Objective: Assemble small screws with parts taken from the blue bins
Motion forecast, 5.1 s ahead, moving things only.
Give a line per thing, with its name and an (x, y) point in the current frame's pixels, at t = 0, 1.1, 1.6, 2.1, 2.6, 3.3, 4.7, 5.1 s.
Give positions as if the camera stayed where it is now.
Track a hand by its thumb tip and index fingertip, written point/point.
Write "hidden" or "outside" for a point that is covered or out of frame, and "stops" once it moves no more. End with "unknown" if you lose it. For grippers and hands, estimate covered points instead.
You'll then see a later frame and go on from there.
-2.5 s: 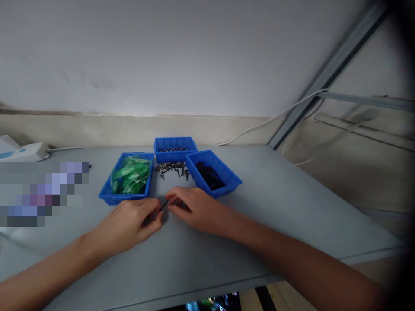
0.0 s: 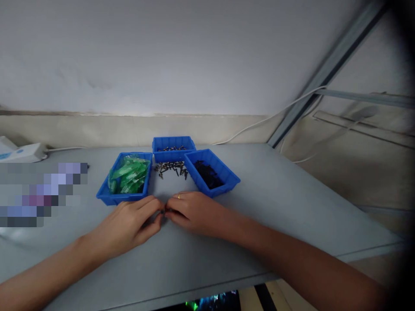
left hand: (159, 216)/(160, 217) (163, 220)/(161, 221) (161, 219)/(158, 221) (162, 217)/(158, 218) (160, 216)/(155, 221) (160, 213)/(158, 216) (160, 214)/(153, 220) (162, 220)/(155, 224)

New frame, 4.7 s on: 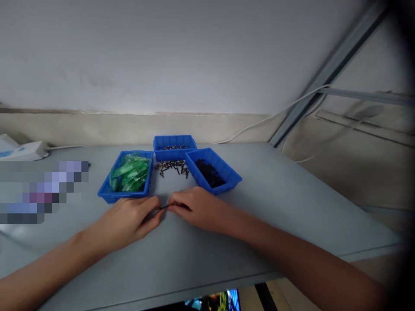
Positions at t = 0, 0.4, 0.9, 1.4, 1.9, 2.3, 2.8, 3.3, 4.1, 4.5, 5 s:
small black screw: (164, 206) (166, 212) (164, 214) (164, 209) (166, 211) (164, 211) (164, 211) (167, 213) (166, 209) (169, 218) (167, 211)
left hand: (161, 212)/(153, 218) (163, 218)/(156, 222) (162, 218)/(156, 222) (160, 216)/(155, 217) (161, 219)/(156, 221) (160, 214)/(154, 219) (160, 215)/(156, 219) (161, 218)/(164, 218) (162, 215)/(154, 221) (164, 224)/(163, 227) (162, 216)/(158, 221)
right hand: (170, 208)/(172, 212) (172, 213)/(175, 216) (168, 218)/(175, 221) (171, 214)/(177, 216) (172, 213)/(173, 216) (172, 214)/(178, 217) (173, 215)/(177, 215) (171, 214)/(174, 217) (174, 212)/(173, 209) (171, 222)/(175, 220) (171, 219)/(170, 212)

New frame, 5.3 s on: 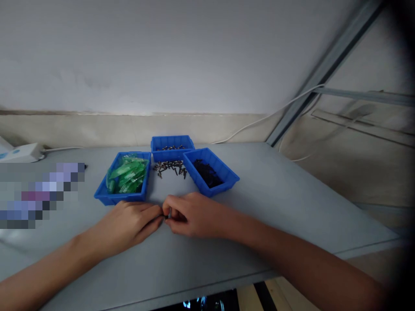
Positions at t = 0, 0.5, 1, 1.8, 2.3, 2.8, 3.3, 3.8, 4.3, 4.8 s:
small black screw: (165, 217) (165, 210) (166, 219) (164, 212) (168, 215) (163, 211) (165, 209) (167, 214) (164, 209) (163, 205)
left hand: (161, 218)/(160, 222) (161, 215)/(152, 220) (161, 226)/(158, 229) (161, 218)/(156, 223) (161, 222)/(164, 222) (159, 216)/(154, 220) (159, 214)/(152, 220) (161, 220)/(159, 222) (157, 215)/(155, 220) (156, 214)/(156, 216)
right hand: (171, 224)/(166, 219) (173, 216)/(172, 212) (171, 223)/(170, 220) (166, 219)/(166, 214) (171, 220)/(170, 219) (167, 217)/(170, 213) (173, 214)/(172, 211) (174, 219)/(173, 216) (168, 215)/(169, 211) (170, 207)/(166, 206)

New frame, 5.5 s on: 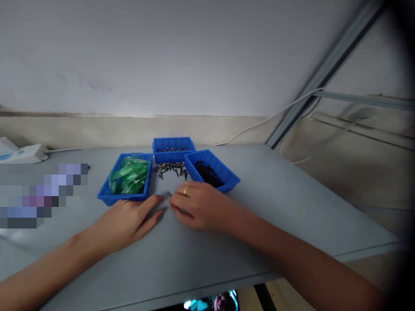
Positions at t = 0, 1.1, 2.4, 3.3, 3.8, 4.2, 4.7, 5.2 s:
left hand: (159, 213)/(160, 206) (157, 218)/(152, 224) (162, 215)/(158, 214) (161, 215)/(156, 219) (160, 216)/(154, 219) (161, 218)/(153, 225) (160, 217)/(155, 221) (161, 215)/(159, 217)
right hand: (175, 209)/(176, 208) (163, 204)/(169, 184) (168, 207)/(168, 211) (167, 211)/(169, 213) (168, 211)/(169, 214) (170, 213)/(173, 216) (167, 213)/(170, 216) (167, 211)/(169, 218)

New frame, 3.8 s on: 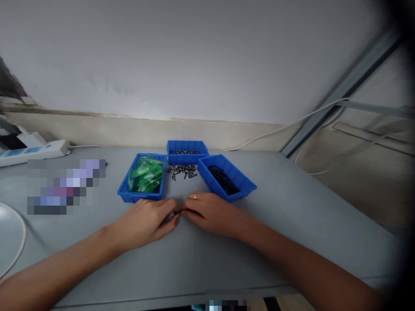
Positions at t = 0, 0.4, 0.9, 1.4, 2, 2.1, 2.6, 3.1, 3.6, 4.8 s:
left hand: (176, 217)/(169, 220) (177, 220)/(168, 225) (175, 218)/(169, 222) (178, 217)/(175, 218) (177, 217)/(178, 218) (178, 216)/(176, 219) (177, 214)/(174, 211) (180, 223)/(176, 224) (177, 219)/(172, 222) (175, 214)/(169, 218)
right hand: (183, 213)/(184, 217) (185, 215)/(187, 219) (183, 216)/(185, 218) (183, 213)/(184, 220) (198, 232)/(195, 222) (184, 218)/(183, 210) (185, 209)/(185, 212) (184, 218)/(187, 221) (183, 219)/(183, 218) (185, 212)/(191, 215)

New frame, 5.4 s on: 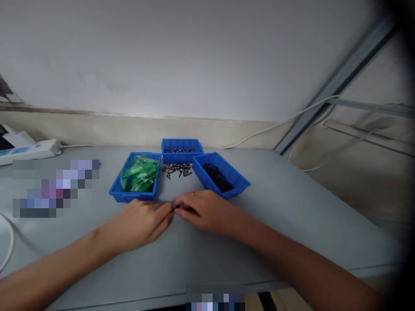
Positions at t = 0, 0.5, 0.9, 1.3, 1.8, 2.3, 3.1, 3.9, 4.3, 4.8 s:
small black screw: (174, 208) (178, 216) (176, 205) (175, 206) hidden hidden hidden hidden hidden hidden
left hand: (169, 215)/(166, 220) (173, 221)/(168, 223) (169, 210)/(166, 212) (169, 212)/(166, 214) (167, 209)/(162, 213) (169, 214)/(164, 216) (165, 219)/(158, 225) (166, 219)/(158, 226) (162, 200)/(164, 195) (168, 203)/(168, 201)
right hand: (178, 212)/(178, 210) (177, 218)/(181, 223) (181, 211)/(183, 211) (178, 213)/(176, 203) (183, 221)/(176, 216) (223, 171)/(205, 168) (163, 198)/(164, 184) (170, 193)/(168, 196) (178, 209)/(174, 210) (180, 211)/(174, 214)

